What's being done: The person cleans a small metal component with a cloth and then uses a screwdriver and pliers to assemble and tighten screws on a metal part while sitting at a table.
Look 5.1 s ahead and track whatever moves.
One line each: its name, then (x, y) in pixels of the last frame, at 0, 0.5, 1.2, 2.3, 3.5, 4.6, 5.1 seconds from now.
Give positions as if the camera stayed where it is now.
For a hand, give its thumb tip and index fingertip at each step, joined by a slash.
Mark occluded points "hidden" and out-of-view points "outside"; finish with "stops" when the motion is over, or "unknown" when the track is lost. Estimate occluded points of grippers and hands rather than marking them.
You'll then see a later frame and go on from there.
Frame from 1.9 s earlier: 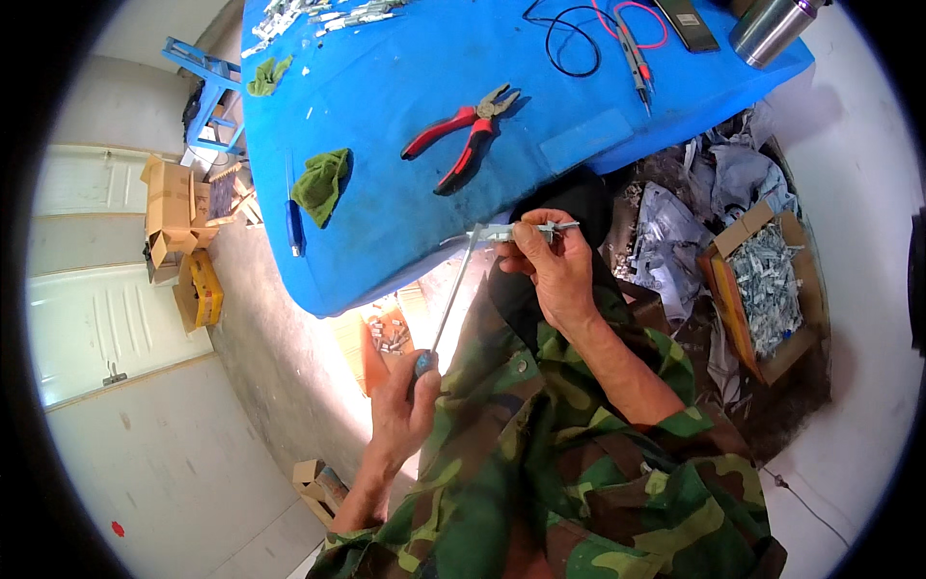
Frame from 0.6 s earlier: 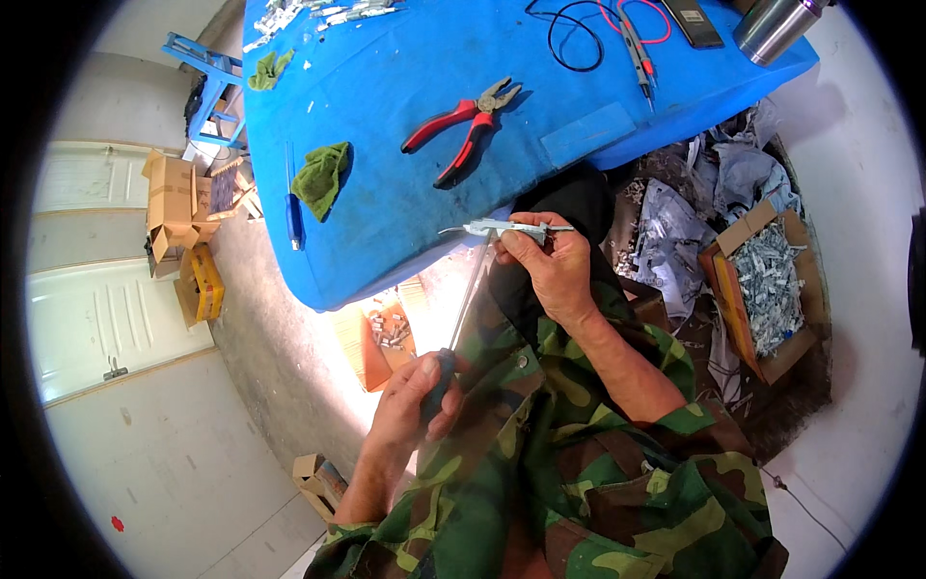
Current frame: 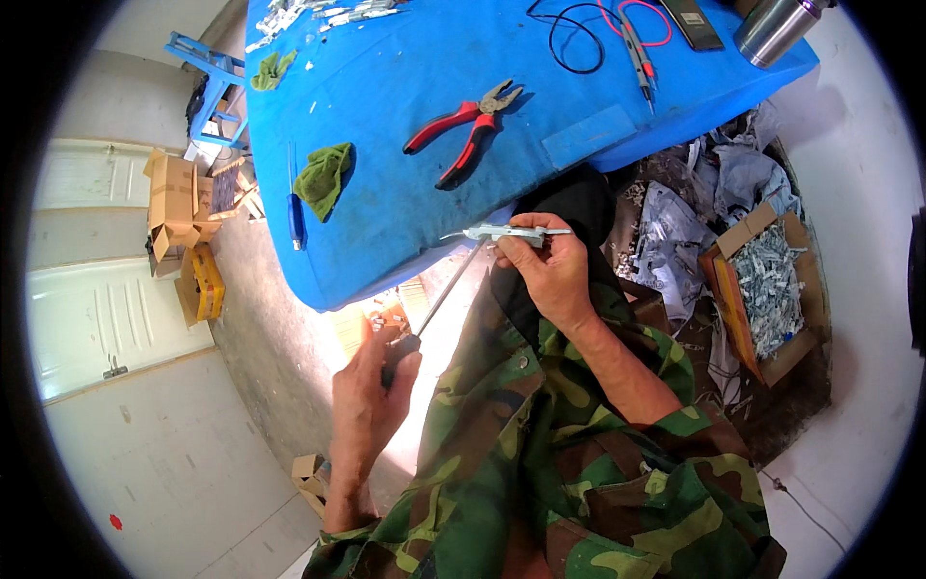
long screwdriver with dark green handle: (428, 318) (381, 299) (428, 328) (379, 295) (371, 196) (344, 199) (344, 199)
small gray metal motor component: (521, 236) (515, 253) (527, 232) (537, 228) (736, 284) (678, 349) (675, 354)
left hand: (412, 355)/(403, 344) (362, 332)/(352, 307) (424, 369)/(404, 339) (370, 337)/(355, 316) (367, 247)/(343, 228) (526, 247)/(526, 251) (497, 268)/(492, 272)
right hand: (504, 242)/(509, 228) (496, 262)/(500, 242) (509, 239)/(520, 234) (532, 229)/(534, 218) (753, 267)/(744, 270) (677, 346)/(679, 352) (671, 352)/(683, 349)

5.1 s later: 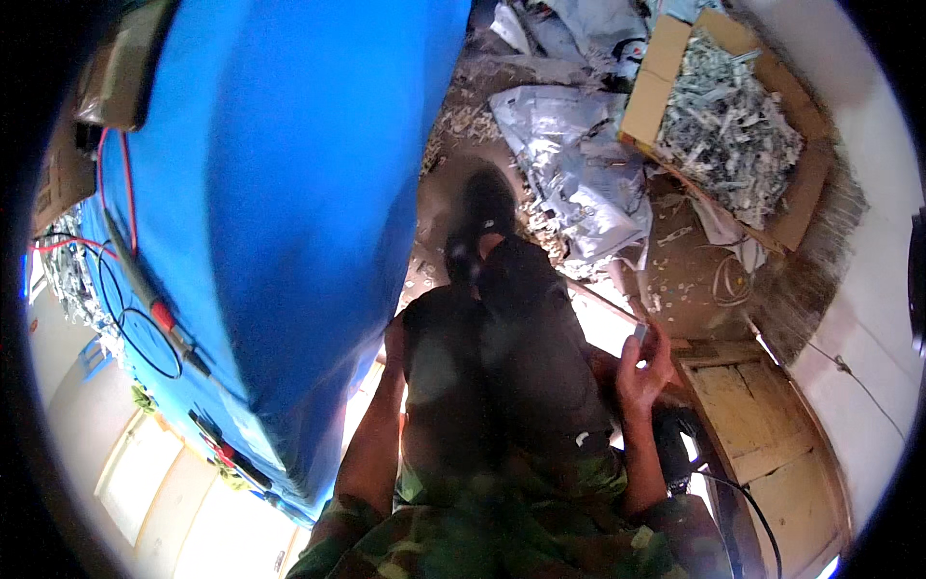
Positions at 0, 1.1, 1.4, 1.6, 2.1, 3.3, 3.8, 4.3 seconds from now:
small gray metal motor component: (639, 333) (645, 371) (632, 369) hidden hidden hidden (622, 347) (620, 345)
left hand: (417, 319)/(418, 322) (393, 298)/(378, 293) (410, 269)/(402, 272) (441, 218)/(434, 215) (521, 181)/(513, 175) (584, 172)/(586, 158) (588, 179)/(593, 169) (627, 217)/(626, 202)
right hand: (632, 337)/(649, 318) (631, 380)/(647, 366) (620, 378)/(635, 361) (616, 367)/(633, 346) (618, 352)/(636, 333) (616, 353)/(632, 335) stops

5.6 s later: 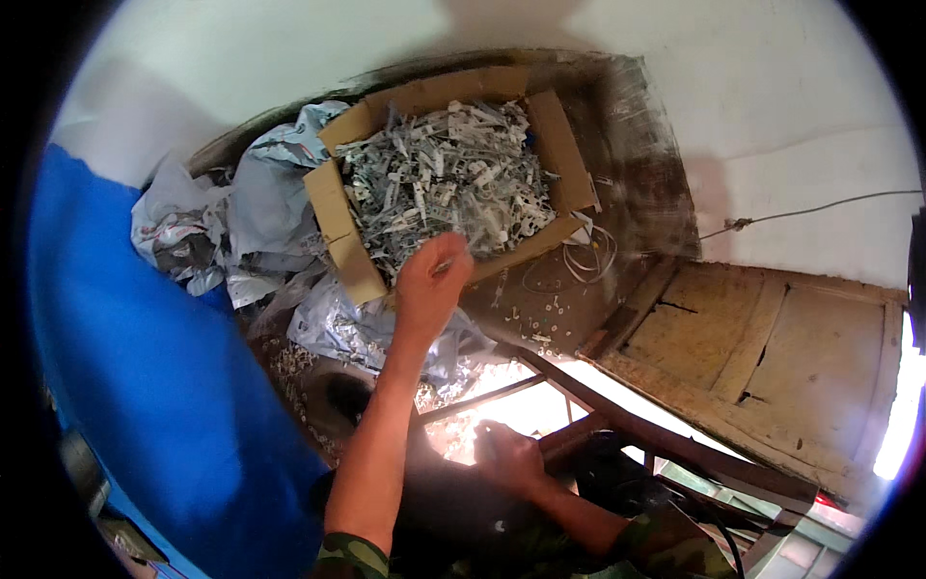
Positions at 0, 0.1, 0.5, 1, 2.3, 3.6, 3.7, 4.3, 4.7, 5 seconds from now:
small gray metal motor component: (482, 433) (484, 430) (483, 420) (480, 394) (534, 486) outside outside outside outside outside
small white plastic piece: hidden hidden hidden hidden (502, 505) outside outside outside outside outside
left hand: (466, 259)/(459, 237) (453, 275)/(450, 259) (407, 398)/(411, 384) (423, 547)/(421, 542) (480, 525)/(471, 521) outside outside outside outside outside
right hand: (482, 440)/(485, 424) (482, 437)/(486, 422) (479, 428)/(485, 408) (476, 405)/(484, 384) (531, 493)/(530, 480) outside outside outside outside outside

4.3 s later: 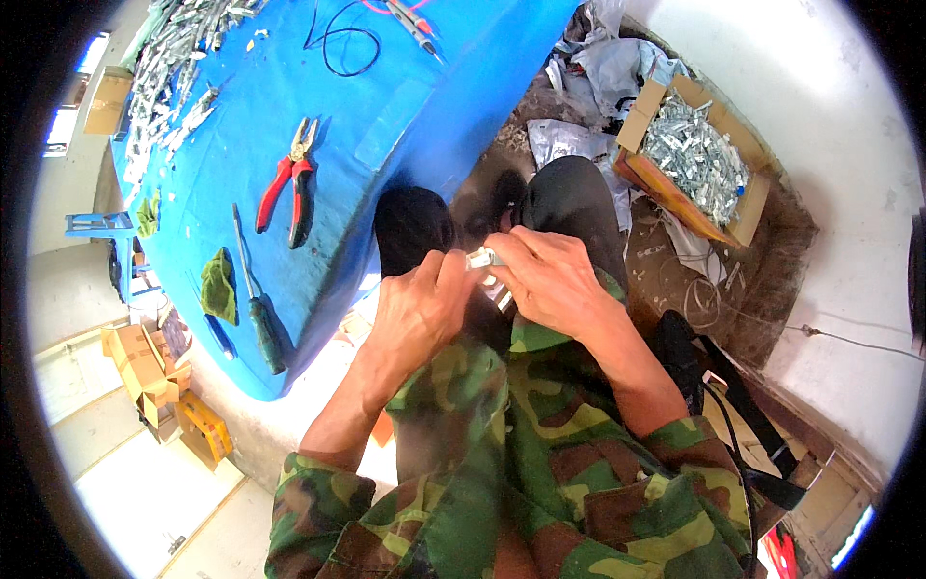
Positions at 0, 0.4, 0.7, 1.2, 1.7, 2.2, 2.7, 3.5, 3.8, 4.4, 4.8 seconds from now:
small gray metal motor component: (492, 258) (488, 268) (484, 274) (481, 286) (489, 272) (493, 269) (493, 278) (490, 267) (491, 261) (489, 268) (487, 270)
small white plastic piece: (475, 261) (472, 271) (469, 277) (467, 288) (475, 276) (480, 271) (478, 280) hidden hidden (475, 269) (474, 269)
left hand: (473, 276)/(456, 273) (469, 284)/(451, 286) (465, 291)/(449, 292) (465, 301)/(450, 303) (475, 284)/(462, 293) (480, 283)/(467, 290) (473, 290)/(459, 291) (473, 276)/(461, 284) (478, 269)/(468, 280) (467, 279)/(458, 281) (465, 280)/(455, 279)
right hand: (492, 270)/(502, 252) (484, 280)/(495, 262) (480, 286)/(490, 267) (479, 299)/(494, 284) (489, 284)/(503, 273) (492, 282)/(508, 272) (491, 289)/(503, 275) (491, 276)/(505, 272) (492, 268)/(506, 265) (488, 275)/(493, 279) (484, 277)/(489, 292)

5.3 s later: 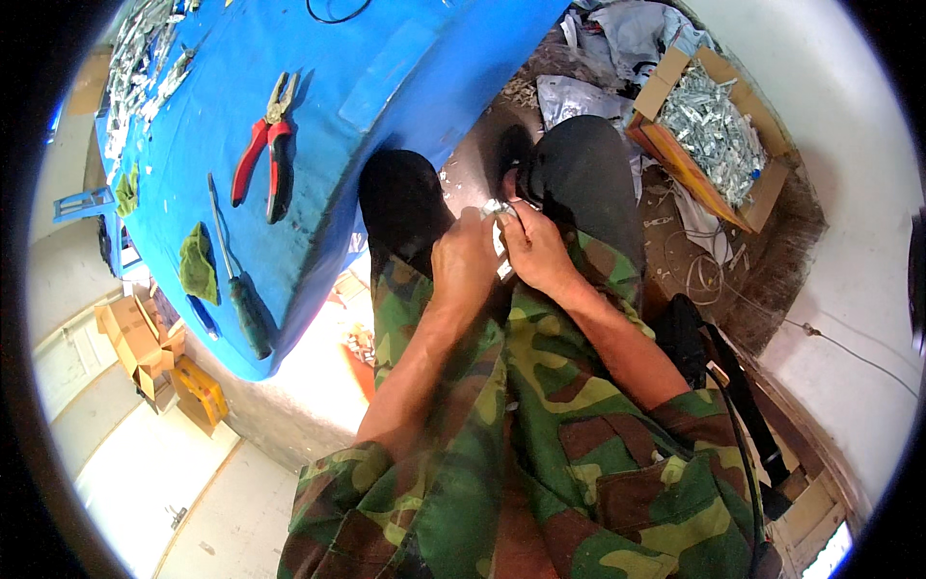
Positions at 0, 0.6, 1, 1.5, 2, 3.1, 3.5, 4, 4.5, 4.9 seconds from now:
small gray metal motor component: (505, 210) (510, 207) (509, 209) (505, 226) (496, 241) (509, 217) (505, 224) (500, 234) stops
small white plastic piece: (491, 208) (494, 208) (494, 204) (475, 225) (473, 239) (487, 225) (468, 215) (463, 215) (457, 219) (452, 226)
left hand: (488, 219)/(477, 229) (500, 223)/(496, 216) (517, 220)/(500, 209) (467, 237)/(465, 224) (468, 252)/(465, 236) (494, 238)/(487, 237) (482, 219)/(483, 222) (479, 222)/(479, 218) (474, 228)/(476, 223) (473, 231)/(474, 225)
right hand: (504, 218)/(502, 215) (503, 213)/(512, 216) (499, 213)/(509, 211) (494, 238)/(497, 225) (492, 248)/(495, 235) (511, 224)/(512, 210) (504, 233)/(505, 205) (503, 241)/(496, 215) (503, 247)/(498, 221) (502, 247)/(509, 221)

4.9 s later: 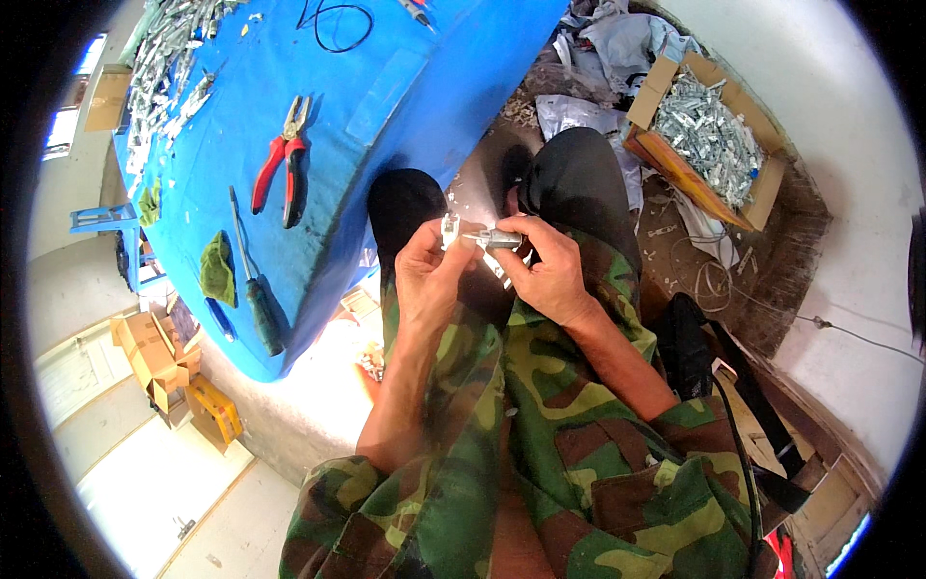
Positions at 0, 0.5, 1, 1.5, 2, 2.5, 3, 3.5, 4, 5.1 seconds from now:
red and black pliers: (287, 158) (287, 158) (287, 158) (287, 158) (287, 158) (287, 158) (287, 158) (287, 158) (287, 158) (445, 231)
small gray metal motor component: (501, 239) (504, 241) (506, 242) (529, 227) (555, 207) (579, 189) (581, 181) (575, 188) (562, 202) (586, 222)
small white plastic piece: (450, 230) (450, 232) (452, 233) (419, 221) (436, 223) (491, 143) hidden hidden hidden hidden
left hand: (469, 233)/(470, 230) (470, 238)/(469, 230) (473, 240)/(471, 227) (435, 226)/(439, 221) (449, 230)/(450, 231) (504, 161)/(501, 164) (550, 156)/(539, 133) (395, 231)/(385, 218) (295, 197)/(274, 199) (444, 317)/(450, 228)
right hand: (498, 249)/(503, 225) (501, 247)/(507, 230) (500, 248)/(508, 227) (519, 231)/(527, 214) (544, 216)/(555, 202) (582, 196)/(573, 182) (586, 192)/(578, 179) (578, 197)/(570, 184) (561, 216)/(555, 193) (566, 227)/(582, 200)

